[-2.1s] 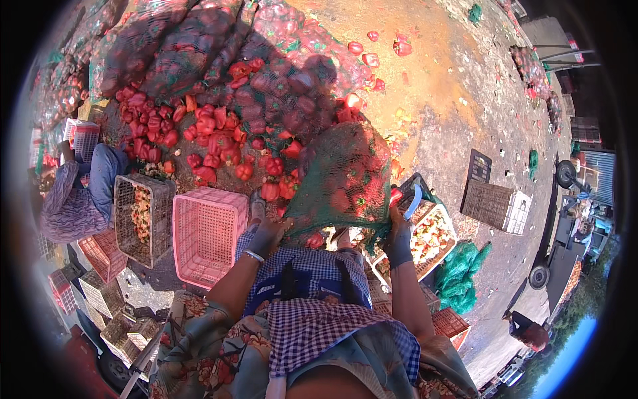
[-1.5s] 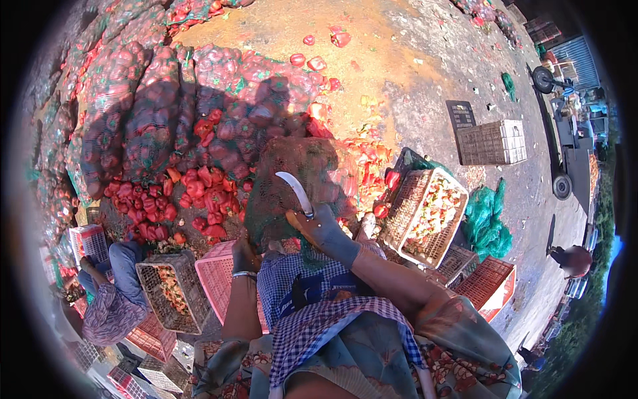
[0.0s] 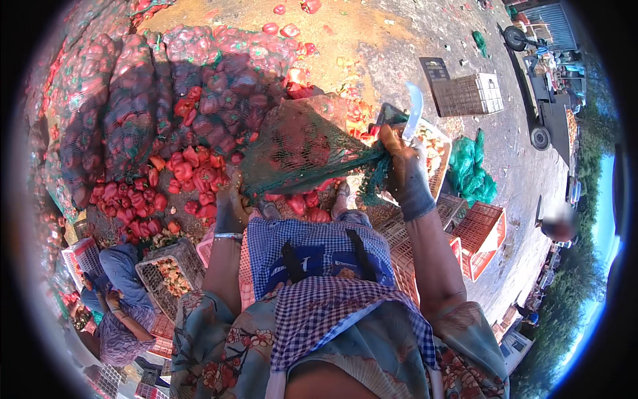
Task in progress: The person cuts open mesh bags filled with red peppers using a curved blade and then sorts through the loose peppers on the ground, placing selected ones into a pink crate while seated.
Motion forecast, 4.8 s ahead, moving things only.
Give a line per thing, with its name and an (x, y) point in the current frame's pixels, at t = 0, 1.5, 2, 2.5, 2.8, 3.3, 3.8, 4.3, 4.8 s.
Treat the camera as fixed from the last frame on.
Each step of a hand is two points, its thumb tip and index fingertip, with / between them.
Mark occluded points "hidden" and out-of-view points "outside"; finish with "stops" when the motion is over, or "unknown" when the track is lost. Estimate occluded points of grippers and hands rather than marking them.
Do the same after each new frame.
green mesh bag: (304, 150) (257, 146) (286, 126) (287, 78) (277, 97) (250, 50) (124, 62) (165, 123) (453, 132)
curved knife: (414, 115) (299, 167) (500, 120) (513, 71) (469, 54) (449, 29) (221, 65) (301, 78) (554, 186)
left hand: (236, 172)/(238, 188) (146, 153)/(154, 165) (165, 78)/(163, 108) (159, 14)/(171, 11) (249, 70)/(238, 53) (257, 29)/(260, 25) unknown
right hand: (378, 143)/(378, 139) (273, 205)/(277, 210) (433, 148)/(449, 121) (490, 89)/(497, 61) (442, 69)/(442, 69) (405, 49)/(401, 47) (213, 114)/(221, 81) (282, 101)/(283, 110) (540, 182)/(539, 184)

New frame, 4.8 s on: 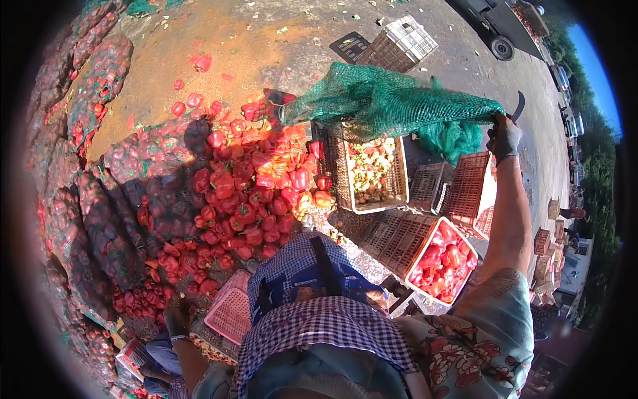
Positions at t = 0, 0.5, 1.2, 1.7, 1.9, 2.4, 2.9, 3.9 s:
green mesh bag: (389, 103) (428, 140) stops
curved knife: (519, 108) (443, 158) (332, 212) (279, 224) (279, 208) (229, 268) hidden hidden
pink plastic crate: (231, 309) (231, 309) (231, 309) (231, 309) (231, 309) (231, 309) (221, 316) (206, 312)
left hand: (176, 297)/(177, 295) (194, 297)/(194, 296) (249, 354)/(252, 359) (273, 355)/(277, 354) (295, 350)/(299, 348) (301, 343)/(307, 349) (301, 332)/(312, 341) (283, 340)/(282, 344)
right hand: (497, 115)/(498, 117) (431, 176)/(433, 177) (336, 233)/(340, 230) (291, 244)/(294, 236) (293, 225)/(296, 222) (236, 273)/(233, 267) (240, 288)/(232, 283) (220, 282)/(214, 279)

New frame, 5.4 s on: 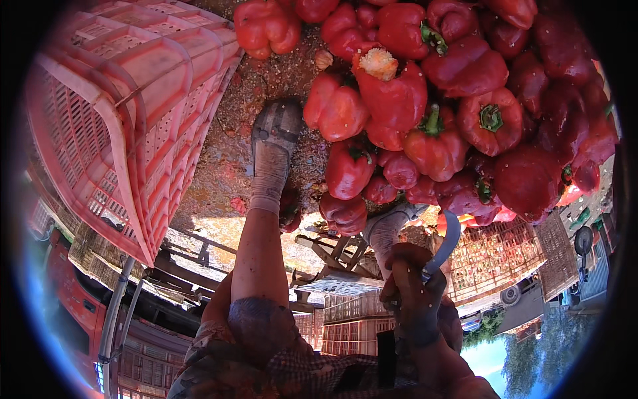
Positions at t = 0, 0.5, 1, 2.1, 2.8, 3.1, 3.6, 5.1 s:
curved knife: (447, 244) (452, 253) (500, 254) (518, 268) (539, 307) (510, 367) (448, 354) (512, 343)
dark red bell pepper: (289, 211) (201, 278) hidden hidden hidden hidden hidden hidden
small folding stool: (337, 256) (337, 256) (337, 256) (317, 247) hidden hidden hidden hidden
large red bell pepper: (526, 182) (526, 182) (526, 182) (526, 182) (526, 182) (526, 182) (526, 182) (524, 388)
left hand: (267, 216)/(258, 206) (216, 271)/(178, 249) (349, 226)/(346, 211) (255, 106)/(264, 102) (374, 250)/(363, 231) (389, 232)/(380, 207) (542, 266)/(533, 242) unknown
right hand: (398, 265)/(396, 252) (417, 268)/(413, 255) (469, 264)/(466, 248) (478, 276)/(478, 262) (507, 301)/(516, 284) (497, 357)/(510, 337) (428, 355)/(446, 331) (473, 350)/(487, 336)

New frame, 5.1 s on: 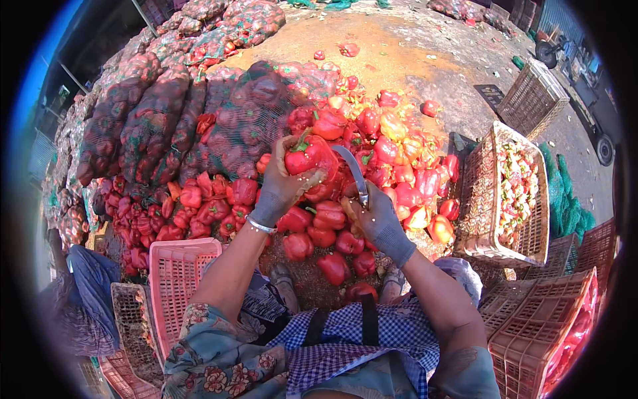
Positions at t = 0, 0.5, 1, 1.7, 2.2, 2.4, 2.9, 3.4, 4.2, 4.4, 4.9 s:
curved knife: (355, 172) (342, 175) (331, 179) (337, 173) (345, 173) (351, 168) (379, 146) (350, 100) (336, 173) (346, 168) (362, 165)
large red bell pepper: (311, 160) (313, 170) (296, 155) (325, 192) (324, 207) (322, 204) (303, 181) (284, 168) (338, 203) (343, 207) (344, 219)
left hand: (327, 171)/(307, 140) (325, 186)/(300, 151) (306, 166)/(279, 139) (333, 207)/(325, 172) (324, 218)/(325, 184) (317, 211)/(321, 180) (296, 161)/(288, 153) (268, 152)/(269, 144) (345, 201)/(342, 176) (349, 203)/(344, 178) (336, 208)/(340, 185)
right hand: (350, 200)/(354, 192) (342, 202)/(351, 190) (331, 204)/(339, 190) (335, 211)/(339, 168) (346, 212)/(339, 187) (347, 205)/(343, 185) (359, 181)/(357, 163) (339, 126)/(324, 126) (352, 203)/(349, 175) (354, 205)/(356, 177) (355, 207)/(361, 196)

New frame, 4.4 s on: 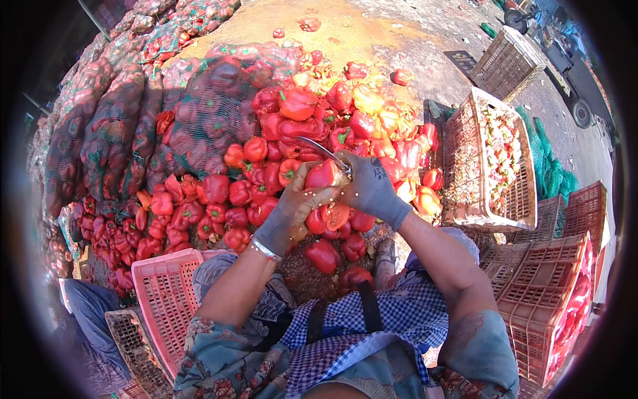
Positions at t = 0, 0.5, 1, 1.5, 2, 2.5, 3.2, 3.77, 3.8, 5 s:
curved knife: (324, 151) (342, 146) (333, 145) (483, 122) (516, 119) (460, 107) (373, 125) (322, 149) (321, 149) (319, 169)
large red bell pepper: (326, 195) (328, 208) (331, 202) (322, 197) (142, 270) hidden hidden hidden hidden hidden
red bell pepper: (290, 173) (290, 173) (290, 173) (290, 173) (290, 173) (299, 169) (293, 139) (296, 160) (296, 160) (264, 144)
left hand: (333, 191)/(323, 163) (320, 198)/(319, 170) (329, 188)/(338, 176) (308, 166)/(327, 159) (144, 229)/(133, 220) (299, 182)/(287, 155) (299, 147)/(283, 126) (308, 179)/(278, 144) (308, 178)/(278, 144) (267, 143)/(255, 136)
right hand: (338, 191)/(336, 159) (341, 194)/(344, 180) (344, 179)/(348, 155) (468, 133)/(457, 138) (496, 140)/(498, 133) (444, 135)/(442, 127) (363, 162)/(364, 150) (322, 188)/(323, 177) (321, 188)/(322, 178) (323, 200)/(325, 190)

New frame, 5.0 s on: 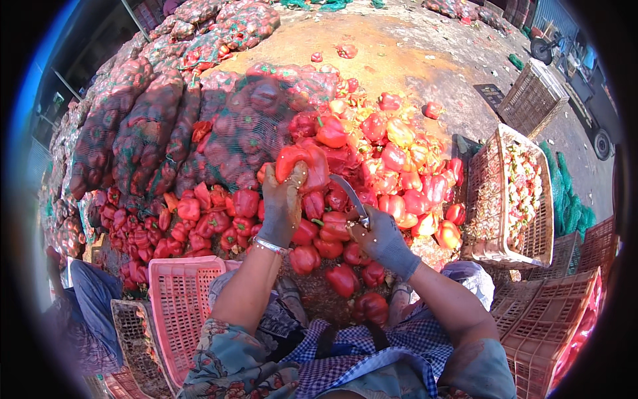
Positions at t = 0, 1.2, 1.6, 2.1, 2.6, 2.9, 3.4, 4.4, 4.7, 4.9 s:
curved knife: (352, 197) (388, 166) (402, 157) (453, 150) (347, 185) (341, 197) (338, 208) (442, 160) (547, 168) (384, 201)
red bell pepper: (303, 168) (345, 196) (343, 203) (316, 188) (338, 208) (342, 225) (342, 227) (346, 211) (357, 211) (368, 223)
left hand: (305, 167)/(295, 159) (351, 201)/(342, 177) (342, 195)/(338, 178) (310, 170)/(309, 169) (330, 177)/(347, 179) (336, 195)/(354, 201) (334, 193)/(342, 197) (333, 187)/(345, 182) (336, 186)/(352, 181) (351, 197)/(364, 196)
right hand: (352, 226)/(355, 216) (362, 208)/(367, 189) (378, 202)/(376, 191) (421, 146)/(408, 145) (355, 220)/(349, 184) (350, 238)/(349, 209) (348, 242)/(347, 211) (417, 199)/(418, 188) (519, 191)/(526, 176) (398, 232)/(394, 209)

